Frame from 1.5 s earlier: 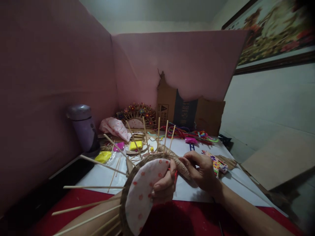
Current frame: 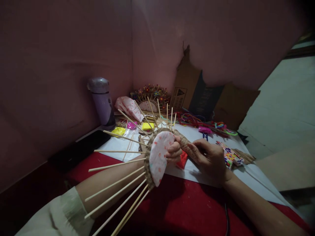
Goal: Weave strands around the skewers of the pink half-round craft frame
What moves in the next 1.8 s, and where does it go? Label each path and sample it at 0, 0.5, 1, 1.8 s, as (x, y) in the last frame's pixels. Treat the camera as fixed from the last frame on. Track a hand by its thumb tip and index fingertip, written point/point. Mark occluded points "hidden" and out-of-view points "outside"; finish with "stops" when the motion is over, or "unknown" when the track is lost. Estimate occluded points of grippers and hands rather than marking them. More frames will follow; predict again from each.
pink half-round craft frame with skewers: (158, 156) (159, 148) (159, 145) (160, 145)
left hand: (176, 137)/(179, 141) (161, 126)/(166, 133) (158, 128)/(165, 131) (160, 126)/(165, 132)
right hand: (190, 146)/(191, 149) (172, 162)/(170, 166) (169, 172)/(166, 175) (166, 172)/(168, 176)

